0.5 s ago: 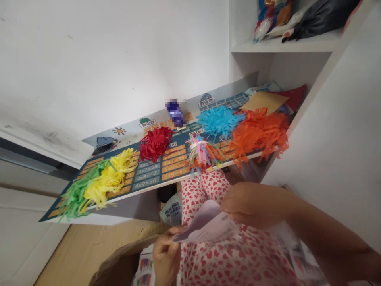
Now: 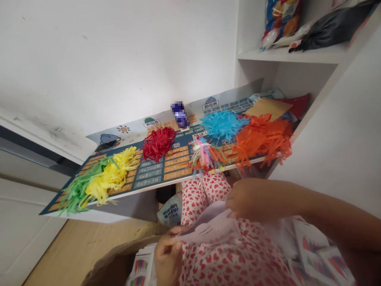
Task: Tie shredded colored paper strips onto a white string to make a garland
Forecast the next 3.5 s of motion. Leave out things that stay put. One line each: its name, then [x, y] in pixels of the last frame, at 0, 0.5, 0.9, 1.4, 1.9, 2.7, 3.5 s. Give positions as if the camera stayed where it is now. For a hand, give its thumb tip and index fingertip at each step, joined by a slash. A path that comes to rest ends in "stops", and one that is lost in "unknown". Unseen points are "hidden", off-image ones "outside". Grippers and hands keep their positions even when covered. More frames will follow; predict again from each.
white paper packaging envelope: [210, 226] [206, 224] [208, 223] [203, 227] [195, 227] [192, 223] [195, 220]
right hand: [233, 215]/[242, 214] [225, 212]/[232, 214] [227, 209]/[239, 212] [227, 229]/[215, 211] [223, 230]/[226, 226] [221, 219]/[222, 216] [225, 212]/[222, 214]

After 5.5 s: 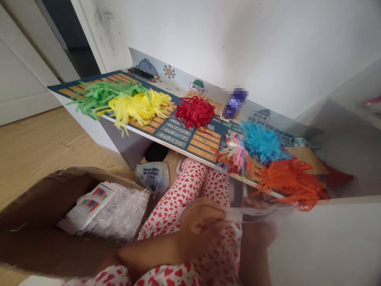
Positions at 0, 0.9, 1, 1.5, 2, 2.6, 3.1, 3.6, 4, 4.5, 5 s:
white paper packaging envelope: [253, 214] [252, 216] [254, 218] [237, 217] [241, 218] [212, 202] [219, 219] [218, 220] [199, 171] [192, 157] [190, 157]
left hand: [227, 223]/[227, 218] [226, 224]/[228, 226] [226, 226]/[228, 227] [218, 216]/[215, 216] [219, 217]/[218, 220] [176, 200]/[176, 196] [162, 234]/[166, 223] [168, 244]/[167, 239] [182, 202]/[178, 193] [181, 191]/[174, 190] [189, 189]/[181, 183]
right hand: [268, 210]/[261, 208] [275, 216]/[271, 213] [274, 216]/[273, 213] [269, 213]/[261, 215] [266, 215]/[262, 218] [261, 212]/[258, 209] [273, 236]/[270, 233] [269, 248]/[267, 245] [212, 202]/[217, 197] [202, 191]/[209, 195] [200, 191]/[209, 189]

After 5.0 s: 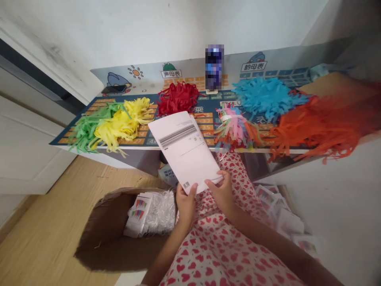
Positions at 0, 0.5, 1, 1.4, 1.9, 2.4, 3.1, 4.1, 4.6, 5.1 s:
white paper packaging envelope: [186, 152] [184, 154] [186, 152] [189, 154] [187, 149] [229, 153] [227, 195] [227, 189] stops
left hand: [195, 183]/[187, 179] [200, 184]/[194, 181] [196, 185]/[189, 182] [192, 186]/[188, 183] [190, 190]/[188, 188] [186, 184]/[190, 181] [218, 168]/[211, 168] [219, 159]/[211, 172] [216, 161]/[212, 163] [210, 165]/[209, 170]
right hand: [207, 180]/[217, 174] [207, 180]/[216, 173] [209, 180]/[212, 176] [210, 179]/[209, 178] [213, 185]/[206, 186] [212, 196]/[201, 205] [237, 152]/[238, 166] [236, 158]/[233, 165] [234, 159]/[234, 165] [235, 161]/[237, 166]

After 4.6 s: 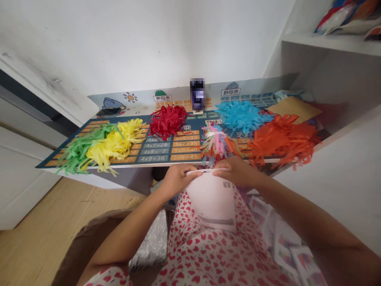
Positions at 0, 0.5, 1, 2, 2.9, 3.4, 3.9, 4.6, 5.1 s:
left hand: [201, 174]/[198, 176] [196, 178]/[196, 183] [193, 182]/[199, 185] [185, 181]/[192, 184] [182, 181]/[184, 181] [179, 182]/[179, 183] [187, 184]/[187, 184] [191, 190]/[191, 194] [190, 186]/[192, 185]
right hand: [215, 171]/[217, 177] [217, 173]/[220, 178] [223, 174]/[227, 179] [216, 178]/[222, 183] [219, 175]/[225, 186] [219, 175]/[226, 188] [218, 178]/[212, 186] [213, 182]/[217, 191] [214, 184]/[222, 194]

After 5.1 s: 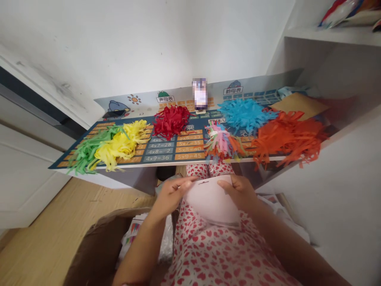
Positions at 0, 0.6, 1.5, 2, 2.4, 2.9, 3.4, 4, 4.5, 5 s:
white paper packaging envelope: [213, 201] [213, 205] [216, 207] [215, 189] [220, 190] [220, 187] [221, 190] [224, 189] [210, 193] [208, 194]
left hand: [195, 183]/[198, 183] [210, 180]/[210, 184] [213, 186]/[216, 186] [192, 174]/[192, 171] [208, 183]/[196, 176] [208, 188]/[206, 185] [207, 193]/[211, 189] [207, 193]/[210, 192] [195, 176]/[198, 178] [195, 177]/[195, 175]
right hand: [219, 181]/[226, 191] [211, 185]/[216, 195] [216, 189]/[214, 200] [235, 171]/[229, 174] [240, 165]/[239, 165] [242, 166]/[241, 165] [244, 167]/[242, 165] [246, 169]/[246, 168] [230, 169]/[229, 173] [220, 172]/[217, 175]

